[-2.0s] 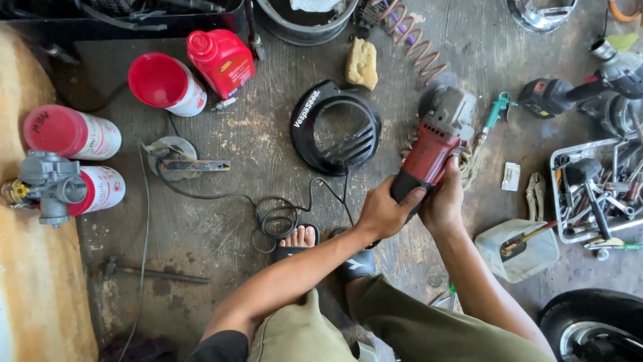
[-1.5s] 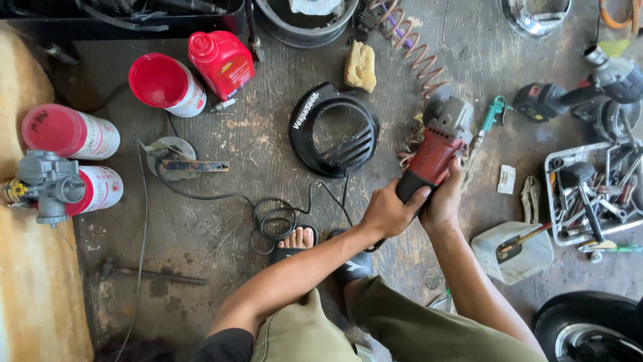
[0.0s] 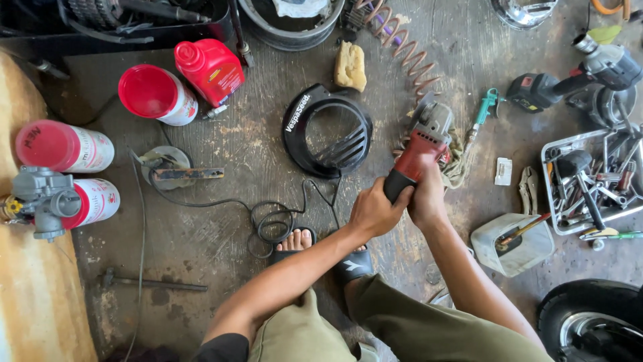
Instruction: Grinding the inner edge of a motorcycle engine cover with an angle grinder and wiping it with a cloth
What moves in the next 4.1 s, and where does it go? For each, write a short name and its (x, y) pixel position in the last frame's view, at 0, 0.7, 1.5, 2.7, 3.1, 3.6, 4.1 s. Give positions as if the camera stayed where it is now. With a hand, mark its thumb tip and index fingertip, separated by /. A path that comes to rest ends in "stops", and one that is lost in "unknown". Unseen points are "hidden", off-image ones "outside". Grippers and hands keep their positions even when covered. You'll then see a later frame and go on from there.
red and black angle grinder: (417, 156) (445, 162) (421, 163) (426, 152) (426, 161) (416, 177) (405, 178)
round black engine cover: (328, 132) (328, 130) (330, 136) (346, 139) (364, 146) (373, 150) (374, 146)
left hand: (410, 192)/(390, 190) (349, 100)/(351, 96) (340, 102)/(345, 94) (321, 140)/(306, 145) (329, 158)/(326, 157) (350, 178)/(345, 182) (339, 168)/(340, 171)
right hand: (423, 151)/(408, 157) (438, 157)/(438, 165) (413, 164)/(413, 165) (416, 158)/(418, 152) (415, 169)/(421, 166) (403, 187)/(416, 176) (394, 190)/(408, 175)

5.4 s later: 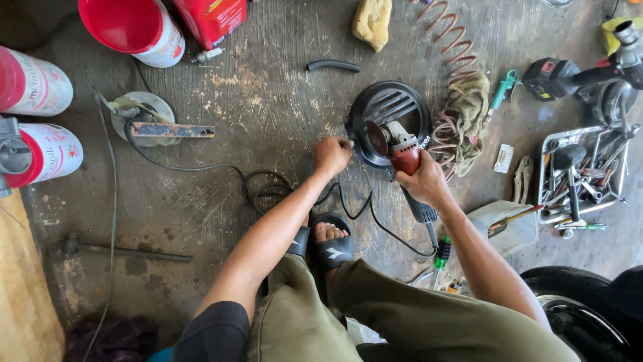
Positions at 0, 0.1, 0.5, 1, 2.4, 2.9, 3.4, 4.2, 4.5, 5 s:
red and black angle grinder: (407, 164) (407, 164) (407, 163) (413, 166) (400, 146) stops
round black engine cover: (389, 126) (390, 125) (390, 125) (388, 125) (376, 104) stops
left hand: (351, 145)/(352, 150) (352, 145)/(353, 151) (352, 146)/(357, 156) (351, 143)/(351, 147) (343, 137)/(345, 140) stops
right hand: (396, 176)/(410, 161) (396, 176)/(409, 163) (397, 175)/(410, 160) (399, 177)/(414, 166) (390, 161)/(405, 139) stops

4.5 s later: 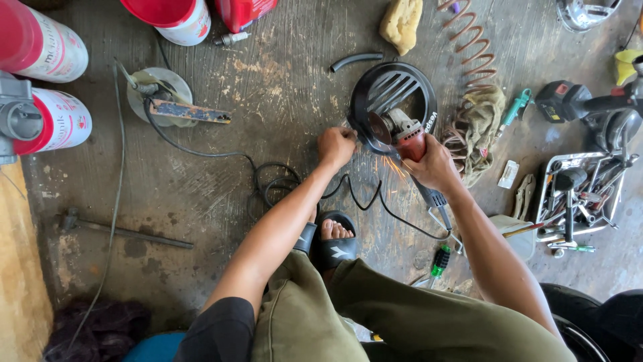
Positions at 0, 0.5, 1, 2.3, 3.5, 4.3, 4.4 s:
red and black angle grinder: (412, 150) (412, 150) (412, 148) (411, 146) (410, 147) (427, 146) (433, 145)
right hand: (401, 165)/(415, 143) (400, 164)/(416, 142) (400, 164)/(417, 142) (400, 163)/(414, 144) (399, 161)/(416, 147) (415, 159)/(429, 146) (418, 157)/(434, 143)

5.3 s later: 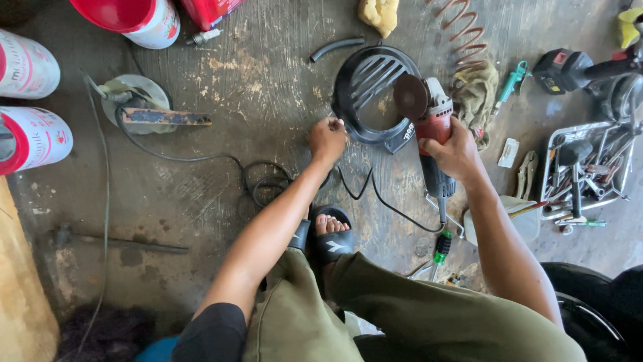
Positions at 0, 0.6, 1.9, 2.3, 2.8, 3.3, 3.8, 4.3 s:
red and black angle grinder: (433, 133) (444, 134) (414, 143) stops
round black engine cover: (377, 98) (361, 109) (343, 112) stops
left hand: (340, 125)/(341, 125) (318, 131)/(318, 130) (318, 117)/(290, 104) (319, 127)/(294, 112) stops
right hand: (417, 144)/(431, 132) (428, 143)/(438, 139) (403, 150)/(412, 144) stops

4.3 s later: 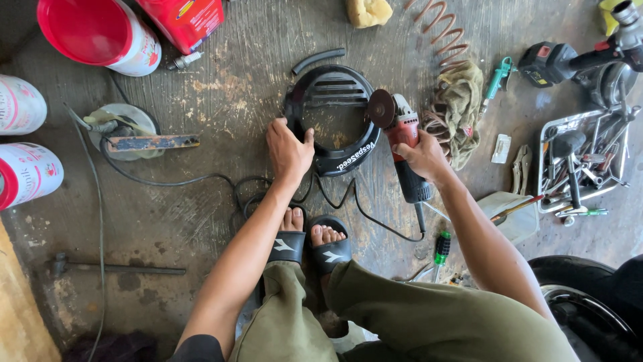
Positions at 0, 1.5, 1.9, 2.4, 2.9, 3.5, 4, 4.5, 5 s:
red and black angle grinder: (405, 141) (407, 135) (408, 133) (406, 135) (405, 137) (409, 134) (408, 132) (404, 135) (427, 133)
right hand: (394, 151)/(402, 142) (392, 145)/(403, 137) (395, 143)/(406, 135) (396, 145)/(407, 137) (394, 148)/(404, 139) (395, 144)/(404, 136) (394, 144)/(402, 136) (389, 145)/(403, 136) (416, 134)/(417, 139)

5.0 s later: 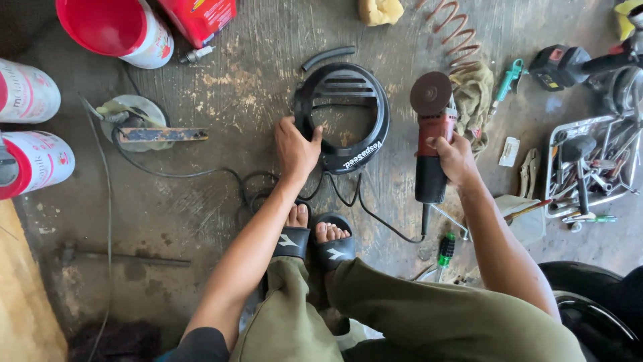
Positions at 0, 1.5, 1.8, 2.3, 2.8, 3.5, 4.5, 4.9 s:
red and black angle grinder: (435, 136) (468, 138) (462, 139) (458, 139) (445, 143) (442, 164) (417, 158) (416, 155)
round black engine cover: (342, 117) (330, 109) (340, 102) (315, 107) (321, 98) (366, 95) (382, 96) (391, 94)
left hand: (320, 132)/(294, 120) (266, 93)/(273, 98) (261, 91)/(271, 95) (258, 92)/(264, 95) (287, 89)/(275, 75) (344, 131)/(348, 82) (355, 134)/(363, 99) (361, 138)/(373, 104)
right hand: (424, 137)/(425, 142) (465, 135)/(456, 127) (461, 136)/(453, 129) (454, 134)/(449, 136) (437, 144)/(442, 138) (423, 173)/(441, 158) (410, 181)/(436, 139) (408, 177)/(433, 136)

